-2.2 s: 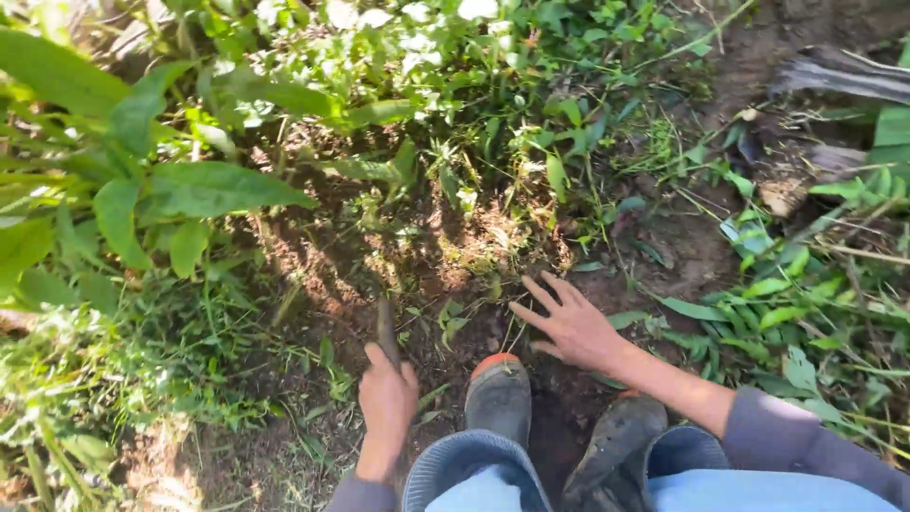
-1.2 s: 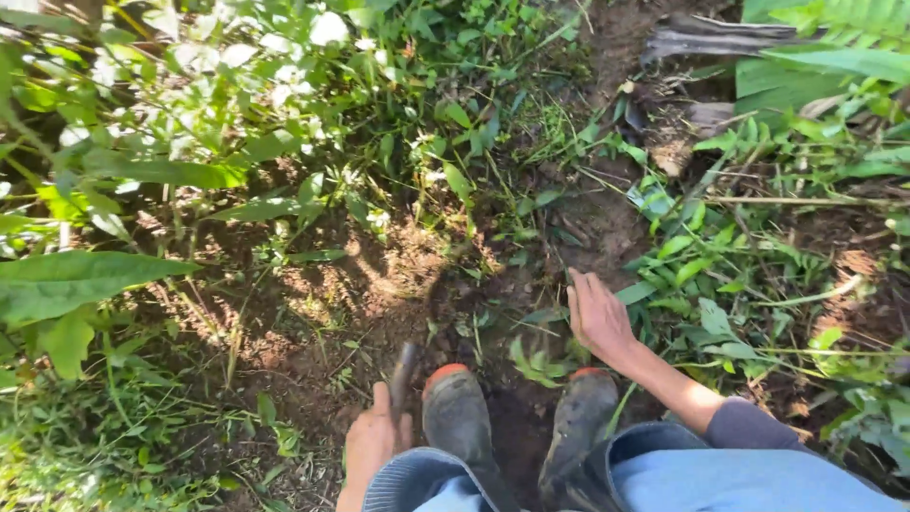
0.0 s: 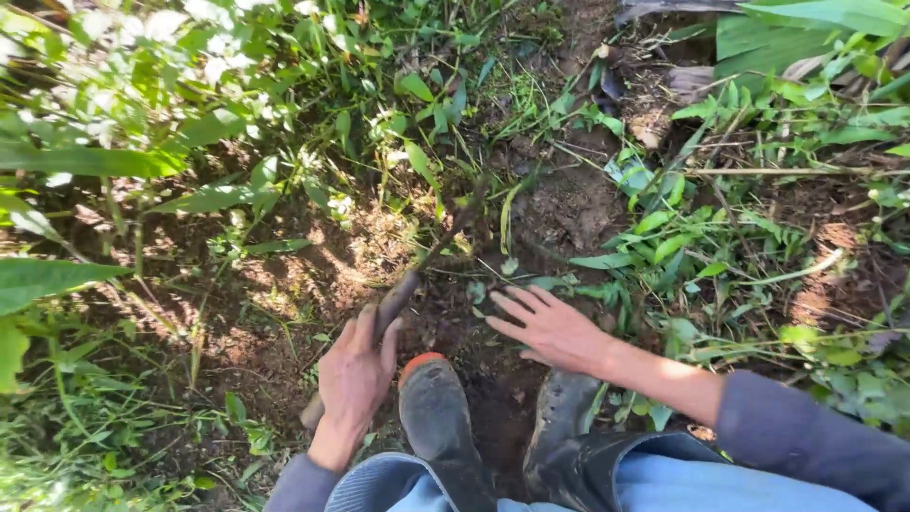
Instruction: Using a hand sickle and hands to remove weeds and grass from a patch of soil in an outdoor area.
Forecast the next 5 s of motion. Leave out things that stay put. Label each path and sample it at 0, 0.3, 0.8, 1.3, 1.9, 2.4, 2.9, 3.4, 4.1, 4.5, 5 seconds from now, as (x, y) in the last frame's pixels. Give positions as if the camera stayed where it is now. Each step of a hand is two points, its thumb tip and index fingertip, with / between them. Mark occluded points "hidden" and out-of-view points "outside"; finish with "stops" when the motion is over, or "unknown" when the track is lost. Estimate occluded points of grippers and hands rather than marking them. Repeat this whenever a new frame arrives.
curved hand sickle: (414, 277) (382, 354) (415, 306) (426, 274) (392, 331) (377, 340) (374, 327) (311, 303) (323, 269) (378, 319) (390, 307)
yellow leaf: hidden (513, 203) (518, 180) (526, 183) (526, 183) (526, 183) (526, 183) (529, 192) (459, 235) (458, 253) (457, 281)
left hand: (395, 329)/(375, 309) (339, 417)/(322, 402) (418, 329)/(391, 345) (426, 289)/(408, 313) (393, 350)/(386, 379) (378, 359)/(376, 384) (371, 355)/(383, 384) (326, 356)/(309, 359) (349, 319)/(329, 313) (394, 359)/(373, 339) (395, 356)/(376, 330)
right hand: (522, 356)/(494, 314) (545, 273)/(537, 245) (528, 228)/(523, 205) (519, 234)/(518, 205) (528, 228)/(517, 205) (543, 226)/(517, 204) (501, 275)/(485, 270) (467, 233)/(485, 187) (458, 285)/(447, 239) (467, 305)/(463, 281) (448, 291)/(447, 211)

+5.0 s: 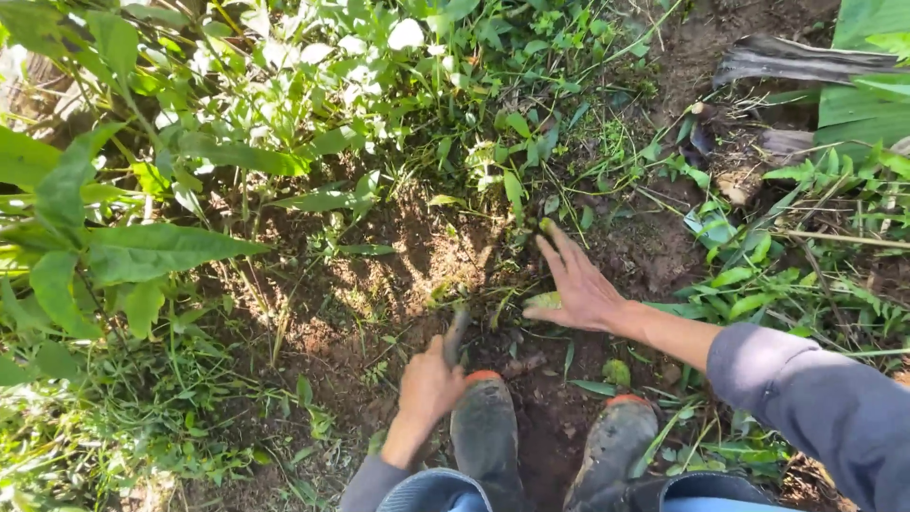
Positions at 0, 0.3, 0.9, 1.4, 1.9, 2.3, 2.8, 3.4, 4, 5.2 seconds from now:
curved hand sickle: (459, 320) (436, 340) (432, 327) (429, 310) (451, 309) (412, 327) (477, 327) (515, 348) (437, 319) (456, 296)
yellow leaf: (545, 302) (562, 297) (607, 286) (607, 286) (607, 286) (607, 286) hidden hidden hidden (646, 378)
bunch of cut grass and weeds: (498, 302) (498, 302) (498, 302) (498, 302) (498, 302) (498, 302) (542, 292) (535, 300) (528, 295) (593, 298)
left hand: (459, 367)/(443, 339) (441, 392)/(431, 372) (440, 367)/(430, 365) (439, 347)/(431, 343) (462, 351)/(449, 355) (429, 368)/(413, 365) (472, 385)/(470, 392) (490, 414)/(492, 389) (448, 366)/(442, 370) (465, 336)/(450, 344)
right hand: (522, 312)/(532, 237) (500, 340)/(490, 259) (515, 338)/(485, 301) (560, 363)/(546, 277) (551, 295)/(490, 291) (572, 308)/(526, 296) (548, 303)/(540, 251) (536, 314)/(542, 293) (554, 328)/(544, 261) (608, 334)/(603, 274)

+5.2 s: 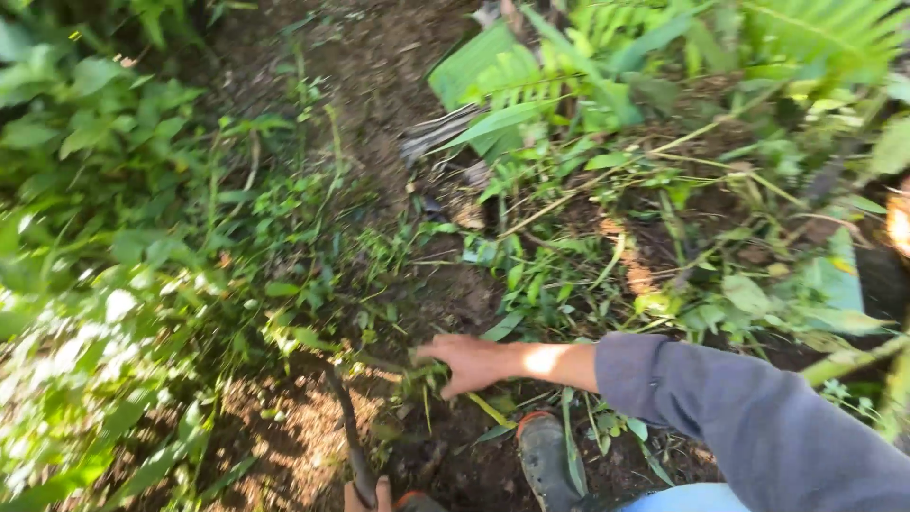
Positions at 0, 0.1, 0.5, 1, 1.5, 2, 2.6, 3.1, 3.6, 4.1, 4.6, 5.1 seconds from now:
curved hand sickle: (354, 444) (358, 439) (381, 409) (348, 430) (380, 488) (421, 492) outside outside outside outside outside outside
yellow leaf: (491, 411) (503, 374) (644, 165) (641, 165) (639, 166) (639, 166) hidden hidden hidden hidden hidden hidden
bunch of cut grass and weeds: (419, 378) (433, 319) (662, 85) hidden hidden hidden hidden hidden hidden hidden hidden hidden
left hand: (384, 472)/(376, 490) (392, 461)/(383, 478) (404, 451)/(391, 464) (355, 476)/(346, 478) outside (415, 511)/(407, 493) outside outside outside outside outside outside
right hand: (444, 399)/(416, 353) (455, 353)/(434, 299) (621, 113)/(657, 36) (590, 141)/(616, 83) (516, 387)/(481, 375) (474, 324)/(455, 322) (466, 501)/(439, 511) (450, 447)/(443, 462) (429, 422)/(413, 425) (418, 388)/(396, 404) (418, 396)/(394, 398) (343, 459)/(302, 478)

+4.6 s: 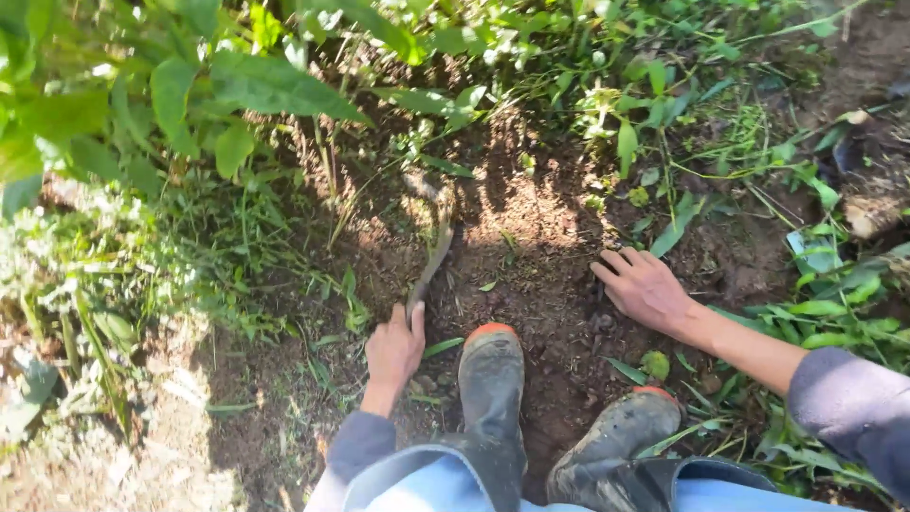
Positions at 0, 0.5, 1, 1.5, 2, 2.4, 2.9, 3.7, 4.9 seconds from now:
curved hand sickle: (428, 274) (422, 332) (432, 340) (432, 324) (458, 311) (447, 338) (424, 327) (415, 342) (377, 303)
left hand: (421, 316)/(408, 323) (418, 352)/(407, 354) (430, 375)/(409, 367) (423, 357)/(407, 352) (448, 336)/(429, 333) (436, 358)/(417, 348) (417, 356)/(408, 362) (406, 374)/(418, 380) (396, 349)/(385, 340)
right hand: (606, 284)/(593, 264) (518, 257)/(487, 234) (521, 258)/(507, 246) (546, 262)/(535, 245) (559, 254)/(562, 221) (560, 254)/(561, 224) (560, 254)/(542, 226) (538, 259)/(522, 235) (451, 301)/(447, 253)

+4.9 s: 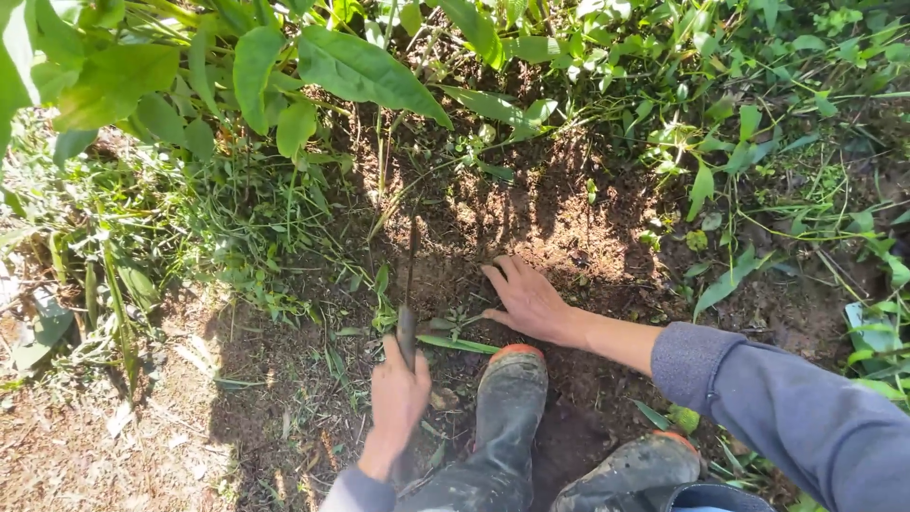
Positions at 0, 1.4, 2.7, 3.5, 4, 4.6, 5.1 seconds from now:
curved hand sickle: (407, 304) (541, 288) (665, 297) (630, 323) (626, 284) (638, 295) (651, 288)
left hand: (419, 355)/(408, 343) (527, 342)/(510, 345) (625, 330)/(620, 321) (576, 359)/(572, 341) (582, 297)/(573, 285) (592, 322)/(571, 303) (600, 315)/(579, 298)
right hand: (482, 314)/(486, 265) (636, 343)/(634, 296) unknown

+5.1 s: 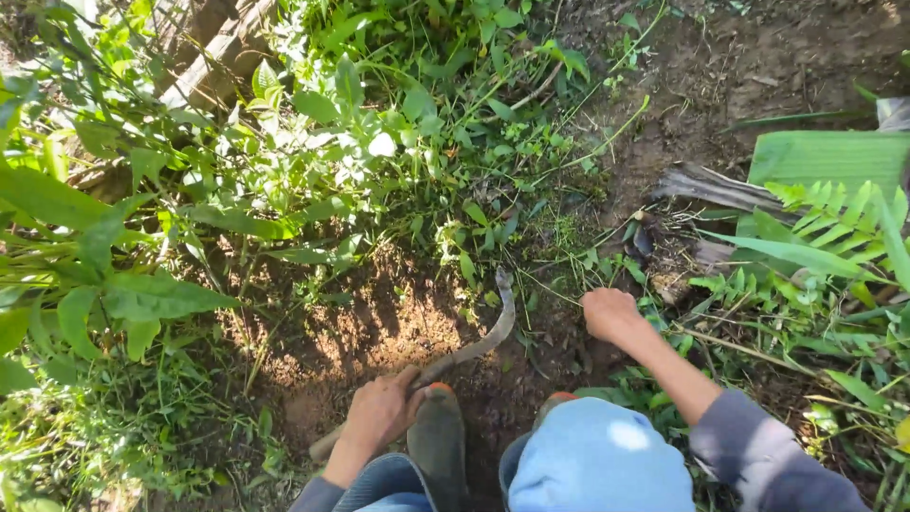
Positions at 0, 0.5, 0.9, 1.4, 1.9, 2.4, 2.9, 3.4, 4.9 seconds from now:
curved hand sickle: (464, 354) (497, 299) (498, 299) (509, 291) (506, 308) (516, 312) (513, 331) (557, 295) (561, 330)
left hand: (428, 391)/(414, 382) (477, 326)/(456, 338) (480, 325)/(458, 333) (488, 320)/(463, 335) (485, 331)/(462, 345) (497, 340)/(473, 346) (490, 357)/(464, 360) (537, 317)/(507, 322) (543, 342)/(516, 349)
right hand: (602, 313)/(595, 318) (578, 315)/(595, 283) (579, 316)/(593, 281) (581, 329)/(594, 303) (590, 334)/(598, 304) (601, 343)/(605, 329) (603, 351)/(611, 325) (612, 366)/(630, 343) (628, 387)/(623, 344)

